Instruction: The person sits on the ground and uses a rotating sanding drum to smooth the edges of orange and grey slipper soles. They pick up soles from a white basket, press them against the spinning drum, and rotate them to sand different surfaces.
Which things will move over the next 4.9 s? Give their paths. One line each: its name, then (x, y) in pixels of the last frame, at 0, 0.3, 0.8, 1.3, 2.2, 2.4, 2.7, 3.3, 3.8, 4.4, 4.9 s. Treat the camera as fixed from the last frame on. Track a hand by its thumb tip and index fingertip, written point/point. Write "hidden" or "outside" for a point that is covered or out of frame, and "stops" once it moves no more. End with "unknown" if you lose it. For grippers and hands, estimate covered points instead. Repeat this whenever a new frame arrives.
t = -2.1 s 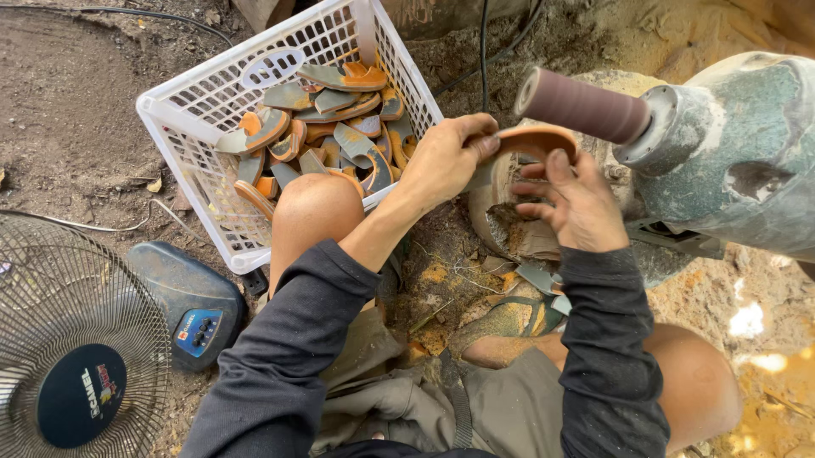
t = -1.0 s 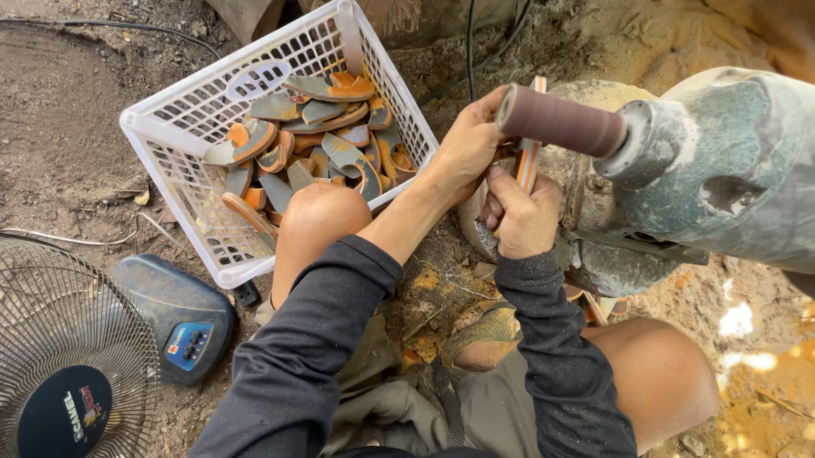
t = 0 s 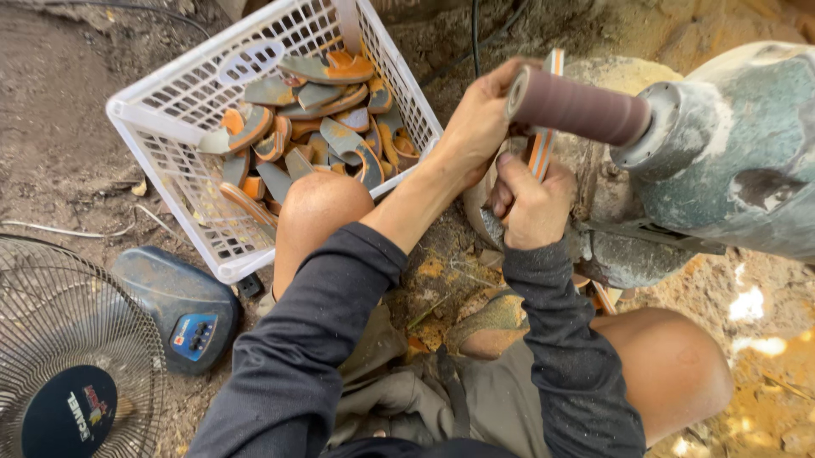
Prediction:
orange and grey slipper sole: (545, 135) (525, 166) (516, 151) (522, 132) (517, 163) (513, 180) (502, 170) (529, 124) (520, 166) (508, 162) (513, 124)
left hand: (537, 95)/(555, 68) (524, 108)/(537, 85) (515, 100)/(529, 81) (519, 78)/(535, 65) (515, 114)/(536, 105) (505, 139)/(526, 121) (494, 113)/(519, 108) (522, 68)/(545, 62) (510, 119)/(533, 110) (504, 98)/(515, 82) (512, 61)/(523, 45)
right hand: (506, 158)/(506, 177) (493, 173)/(488, 190) (482, 174)/(483, 195) (486, 156)/(487, 179) (480, 193)/(479, 215) (475, 214)/(472, 235) (479, 206)/(480, 214) (506, 157)/(511, 173) (497, 204)/(500, 205) (477, 170)/(476, 183) (485, 137)/(483, 149)

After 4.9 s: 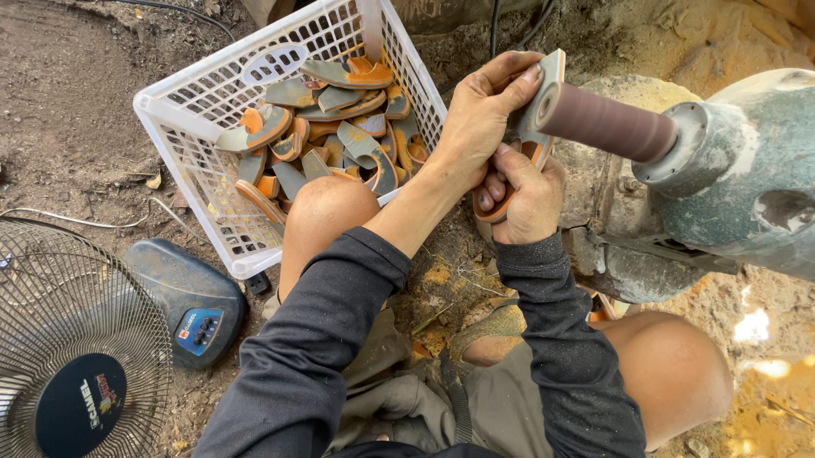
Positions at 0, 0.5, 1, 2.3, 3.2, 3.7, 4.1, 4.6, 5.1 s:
orange and grey slipper sole: (532, 137) (527, 199) (515, 208) (536, 146) (524, 198) (519, 207) (522, 168) (529, 135) (519, 198)
left hand: (535, 76)/(546, 62) (529, 144)/(540, 128) (517, 142)/(537, 137) (545, 73)/(563, 67) (532, 134)/(554, 128) (525, 153)/(545, 138) (529, 115)/(544, 97) (538, 74)/(554, 68) (529, 148)/(548, 133)
right hand: (505, 148)/(502, 160) (492, 214)/(493, 229) (536, 183)/(500, 186) (558, 122)/(527, 126) (555, 176)/(511, 180) (537, 190)/(503, 197) (536, 149)/(509, 161) (543, 114)/(519, 129) (533, 179)/(496, 191)

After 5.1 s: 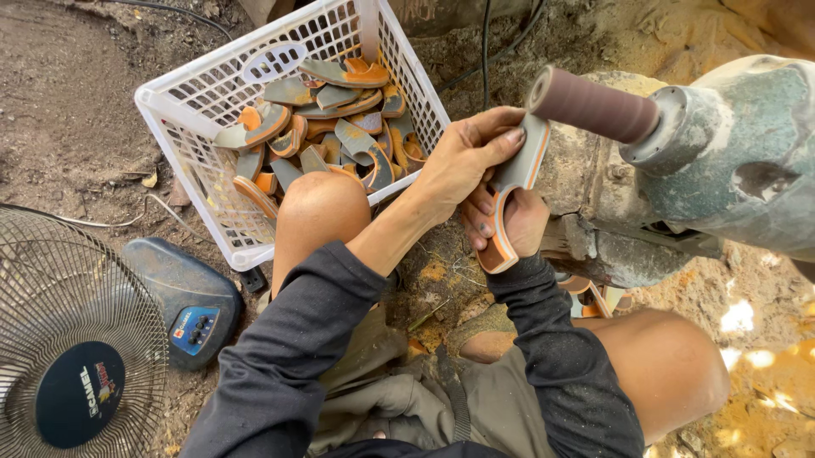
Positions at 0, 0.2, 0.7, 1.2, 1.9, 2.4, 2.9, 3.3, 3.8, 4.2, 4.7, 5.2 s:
orange and grey slipper sole: (512, 184) (508, 194) (532, 151) (540, 131) (535, 206) (566, 304) hidden hidden hidden hidden hidden hidden
orange and dark grey slipper sole: (367, 148) (367, 148) (367, 148) (367, 148) (367, 148) (364, 142) (391, 64) (492, 160) (516, 166) (522, 159) (518, 157) (524, 137)
left hand: (520, 136)/(538, 122) (512, 143)/(533, 136) (526, 87)/(545, 92) (532, 65)/(552, 60) (516, 160)/(539, 137) (370, 151)/(371, 147) (397, 88)/(389, 42) (482, 116)/(486, 118) (517, 142)/(529, 139) (524, 131)/(542, 120) (524, 125)/(536, 128) (528, 87)/(538, 99)
right hand: (525, 166)/(490, 179) (530, 171)/(493, 189) (556, 131)/(528, 125) (562, 111)/(537, 105) (552, 194)/(527, 177) (585, 321)/(584, 298) (474, 273)/(473, 238) (459, 208)/(471, 192) (477, 182)/(477, 173) (482, 171)/(482, 168) (479, 174)/(476, 172) (494, 176)/(494, 169)

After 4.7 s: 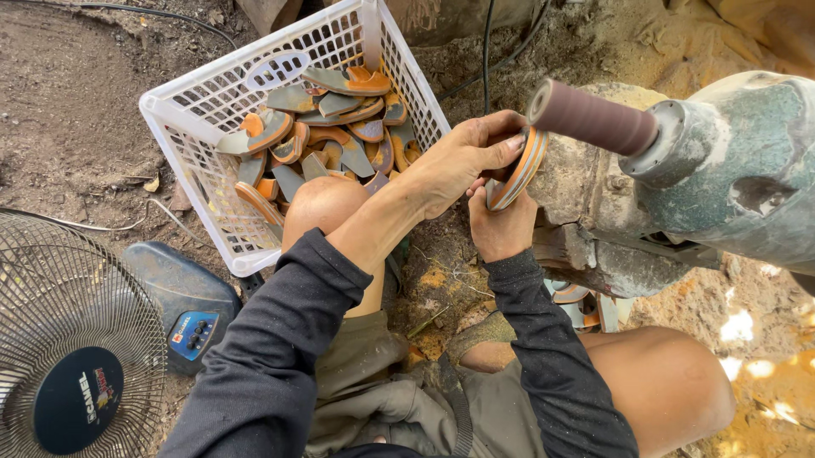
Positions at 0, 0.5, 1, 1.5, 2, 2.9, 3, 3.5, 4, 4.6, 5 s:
orange and dark grey slipper sole: (520, 172) (526, 151) (543, 98) (545, 102) (528, 156) (531, 189) (529, 193) (520, 179) (517, 165) (534, 116) (538, 107)
left hand: (525, 141)/(537, 142) (529, 101)/(539, 113) (536, 55)/(549, 64) (538, 65)/(549, 63) (533, 105)/(545, 110) (526, 161)/(543, 145) (535, 167)/(547, 154) (529, 146)/(542, 138) (524, 114)/(534, 127) (533, 53)/(542, 71) (534, 45)/(546, 58)
right hand: (480, 186)/(477, 184) (495, 189)/(495, 181) (509, 146)/(503, 145) (509, 149)/(505, 146) (501, 188)/(503, 160) (486, 198)/(484, 191) (469, 200)/(477, 183) (443, 187)/(460, 156) (465, 195)/(457, 171) (491, 156)/(481, 161) (500, 147)/(492, 146)

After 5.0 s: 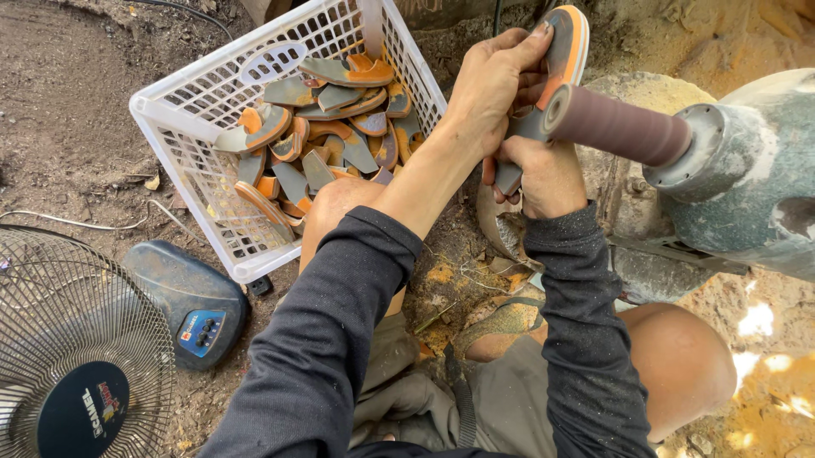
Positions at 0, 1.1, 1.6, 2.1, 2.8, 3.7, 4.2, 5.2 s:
orange and dark grey slipper sole: (545, 104) (512, 205) (500, 194) (523, 156) (538, 118) (516, 198) (529, 209) (538, 197)
left hand: (541, 31)/(554, 45) (530, 167)/(543, 156) (521, 137)/(534, 136) (526, 80)/(538, 103) (534, 41)/(548, 63) (513, 156)/(528, 145) (505, 155)/(536, 144) (521, 135)/(543, 122)
right hand: (503, 146)/(493, 146) (430, 210)/(442, 172) (424, 199)/(414, 188) (465, 187)/(455, 178) (490, 152)/(480, 146) (464, 236)/(474, 222) (550, 226)/(544, 220) (564, 211)/(544, 219)

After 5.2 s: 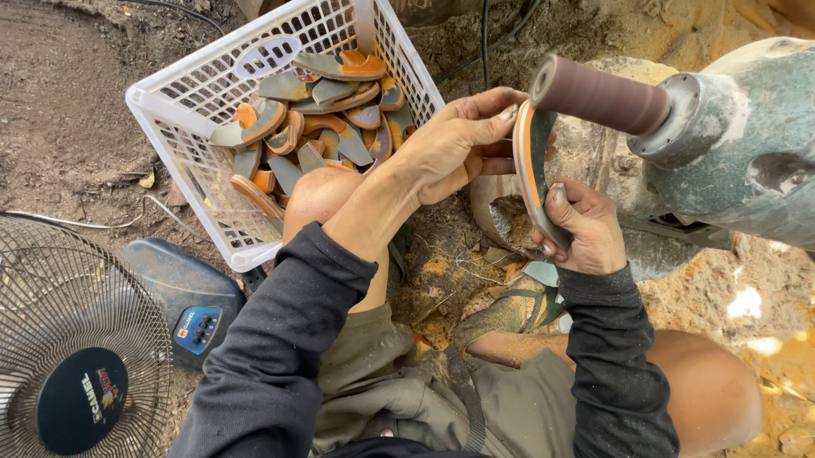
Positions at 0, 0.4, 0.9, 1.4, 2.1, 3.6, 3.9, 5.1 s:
orange and dark grey slipper sole: (532, 176) (537, 169) (545, 190) (550, 166) (557, 94) (531, 173) (524, 183) (525, 158)
left hand: (513, 113)/(534, 101) (521, 97)/(544, 95) (524, 132)/(552, 114) (539, 96)/(561, 83) (550, 7)/(575, 10) (517, 121)/(545, 117) (524, 136)/(555, 120) (525, 87)/(532, 95)
right hand: (557, 189)/(539, 200) (566, 181)/(551, 196) (572, 207)/(563, 205) (578, 175)/(553, 194) (575, 121)/(556, 121) (552, 200)/(546, 202) (533, 206)/(508, 190) (545, 171)/(514, 192)

